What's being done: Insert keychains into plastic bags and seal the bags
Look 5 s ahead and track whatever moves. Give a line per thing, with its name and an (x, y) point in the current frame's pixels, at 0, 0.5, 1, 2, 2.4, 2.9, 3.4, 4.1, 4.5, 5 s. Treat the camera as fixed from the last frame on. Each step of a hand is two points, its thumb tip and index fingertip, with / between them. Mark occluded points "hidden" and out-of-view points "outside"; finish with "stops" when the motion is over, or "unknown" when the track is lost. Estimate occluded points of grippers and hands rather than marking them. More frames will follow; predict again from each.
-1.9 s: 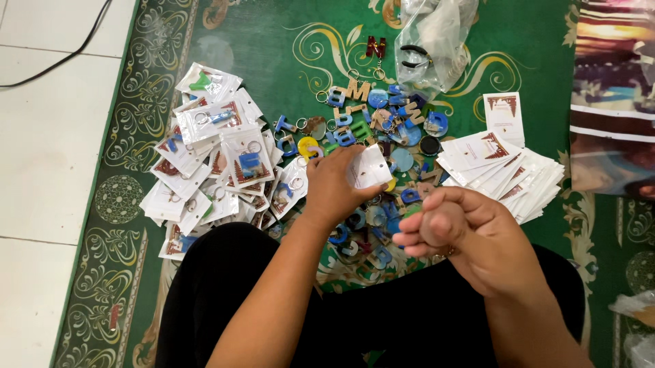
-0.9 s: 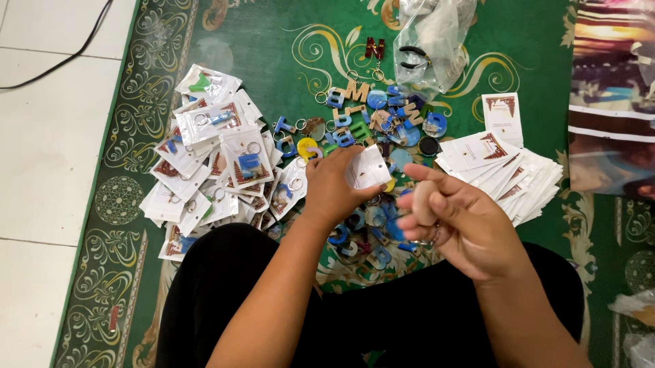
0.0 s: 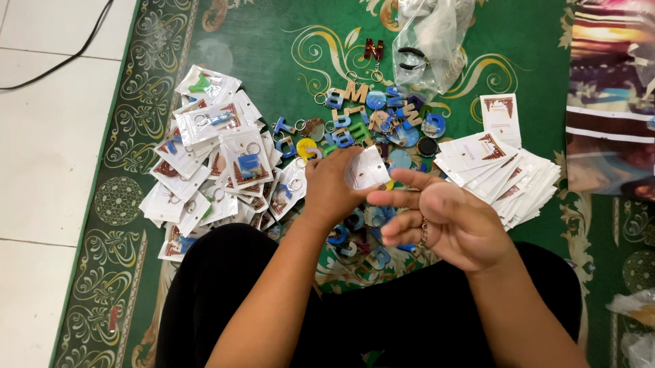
round peach resin keychain: (441, 202) (448, 189) (424, 164) (384, 182) (382, 185) (381, 185) (374, 166) (377, 167) (368, 162) (366, 164)
white zip bag with clear front: (367, 169) (367, 169) (367, 169) (381, 183) (383, 184) (383, 183) (381, 165) stops
left hand: (381, 185)/(362, 151) (380, 189)/(360, 150) (376, 187)/(363, 149) (386, 207)/(381, 162) (391, 207)/(383, 163) (391, 207)/(381, 169) (347, 147)/(347, 139) (358, 160)/(366, 150) (369, 161)/(365, 151) (370, 164)/(364, 152)
right hand: (430, 200)/(393, 177) (485, 151)/(416, 181) (418, 156)/(414, 150) (400, 188)/(397, 174) (397, 187)/(394, 178) (398, 194)/(383, 183) (420, 190)/(398, 168) (432, 182)/(398, 160) (422, 176)/(400, 158) (421, 180)/(396, 156)

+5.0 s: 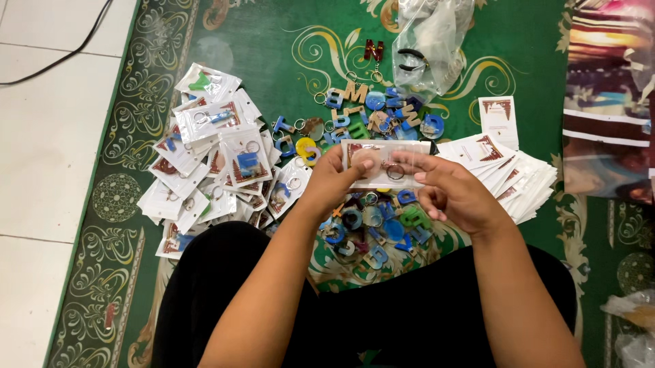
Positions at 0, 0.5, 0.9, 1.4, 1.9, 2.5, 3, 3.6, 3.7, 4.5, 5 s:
round peach resin keychain: (366, 164) (364, 155) (388, 185) (372, 198) (375, 204) (383, 201) (382, 199) (303, 158) (262, 153) (242, 161) (228, 166)
white zip bag with clear front: (385, 165) (383, 152) (404, 171) (383, 185) (379, 190) (387, 184) (384, 183) (294, 141) (252, 136) (227, 136) (221, 156)
white zip bag with clear front: (472, 151) (472, 151) (472, 151) (472, 151) (472, 151) (472, 151) (472, 151) (472, 151) (472, 151) (462, 166) (357, 255)
left hand: (370, 163)/(364, 151) (366, 154)/(359, 144) (386, 183)/(383, 179) (380, 158)/(377, 158) (382, 170)/(376, 163) (371, 155)/(379, 168) (367, 156)/(374, 166) (268, 130)/(275, 137) (219, 127)/(229, 132) (236, 126)/(210, 126) (368, 171)/(364, 175)
right hand: (420, 179)/(396, 155) (431, 149)/(431, 136) (411, 155)/(417, 149) (389, 169)/(398, 168) (389, 164)/(394, 170) (395, 155)/(405, 163) (399, 149)/(402, 159) (445, 148)/(430, 147) (465, 149)/(456, 134) (452, 161)/(456, 159) (404, 189)/(390, 187)

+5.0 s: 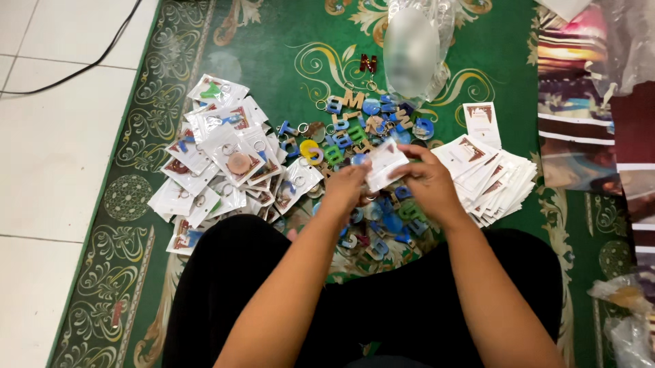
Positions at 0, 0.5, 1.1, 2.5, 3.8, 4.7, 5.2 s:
white zip bag with clear front: (383, 166) (359, 134) (392, 108) (393, 140) (373, 139) (406, 122) (409, 105)
blue letter keychain with metal rings: hidden hidden hidden hidden hidden (416, 161) (447, 165)
left hand: (369, 163)/(364, 170) (359, 167)/(349, 162) (386, 155)/(383, 165) (380, 198)/(375, 158) (381, 191)/(362, 159) (403, 206)/(400, 164) (402, 195)/(417, 165)
right hand: (402, 177)/(389, 174) (378, 164)/(377, 166) (381, 173)/(384, 168) (374, 186)/(372, 180) (402, 148)/(405, 144) (433, 157)/(413, 160) (450, 149)/(447, 168)

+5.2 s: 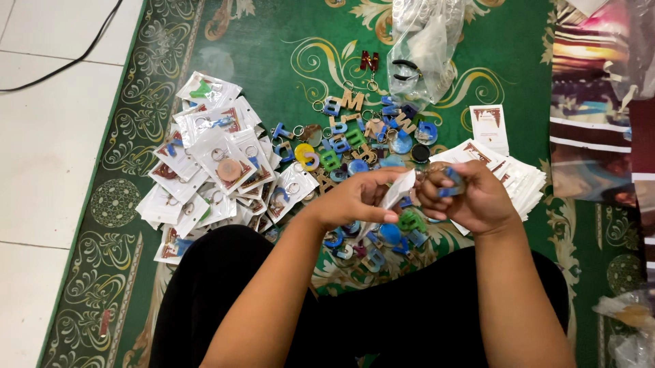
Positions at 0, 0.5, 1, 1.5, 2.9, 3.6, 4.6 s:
white zip bag with clear front: (390, 199) (388, 193) (369, 189) (366, 186) (372, 191) (357, 182) (359, 177)
blue letter keychain with metal rings: (449, 184) (455, 185) (437, 167) (444, 162) (450, 170) (468, 187) (460, 185)
left hand: (398, 221)/(417, 184) (394, 212)/(418, 177) (373, 176)/(404, 166) (364, 171)/(402, 160) (366, 182)/(416, 170) (325, 163)/(407, 163) (330, 154)/(405, 149)
right hand: (454, 167)/(449, 188) (459, 170)/(462, 188) (413, 176)/(419, 171) (419, 166)/(437, 166) (432, 163)/(447, 170) (443, 186)/(465, 184) (429, 185)/(436, 177)

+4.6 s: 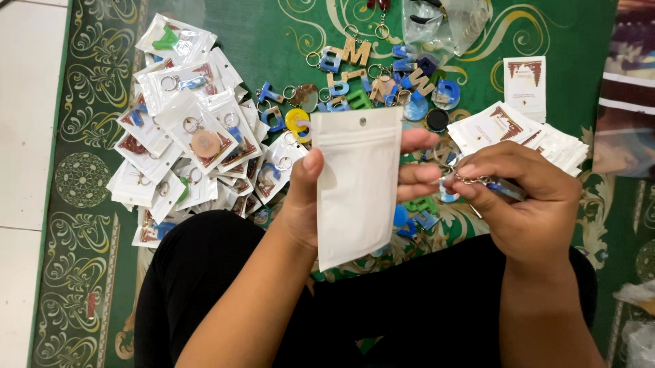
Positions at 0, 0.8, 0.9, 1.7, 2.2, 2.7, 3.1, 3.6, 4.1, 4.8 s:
white zip bag with clear front: (356, 187) (358, 182) (363, 181) (310, 185) stops
blue letter keychain with metal rings: (496, 187) (472, 172) (472, 175) (457, 187) (450, 188) (438, 182) (441, 189) (460, 195) (454, 194) (446, 189)
left hand: (313, 154)/(424, 133) (317, 139)/(425, 132) (340, 148)/(422, 136) (447, 214)/(431, 133) (435, 192)/(436, 154) (425, 182)/(427, 161) (423, 182)/(421, 161) (428, 195)/(434, 167) (425, 183)/(422, 169) (422, 180)/(420, 168)
right hand: (453, 184)/(463, 173) (477, 170)/(477, 164) (485, 167)/(484, 155) (458, 174)/(453, 169) (448, 176)/(443, 170) (434, 176)/(434, 164) (437, 165)/(427, 159) (458, 171)/(447, 162) (459, 184)/(441, 159) (443, 193)/(436, 160)

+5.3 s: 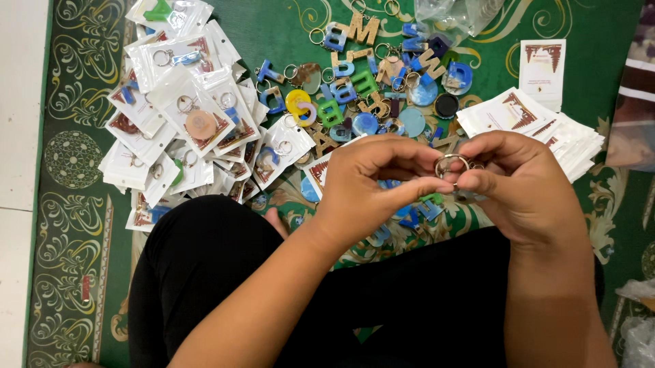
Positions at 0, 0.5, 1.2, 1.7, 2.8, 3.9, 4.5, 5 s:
blue letter keychain with metal rings: (463, 179) (462, 179) (452, 165) (455, 155) (440, 134) (435, 139) (446, 130) (424, 132)
left hand: (447, 189)/(439, 160) (446, 186)/(440, 166) (410, 140)/(417, 140) (400, 130)/(404, 132) (407, 137)/(408, 133) (423, 150)/(407, 132) (437, 166)/(426, 147) (413, 139)/(412, 125)
right hand: (462, 180)/(467, 154) (459, 177)/(465, 152) (461, 156)/(448, 146) (450, 166)/(442, 133) (435, 144)/(448, 122) (444, 144)/(453, 127) (459, 140)/(467, 102) (438, 138)/(432, 119)

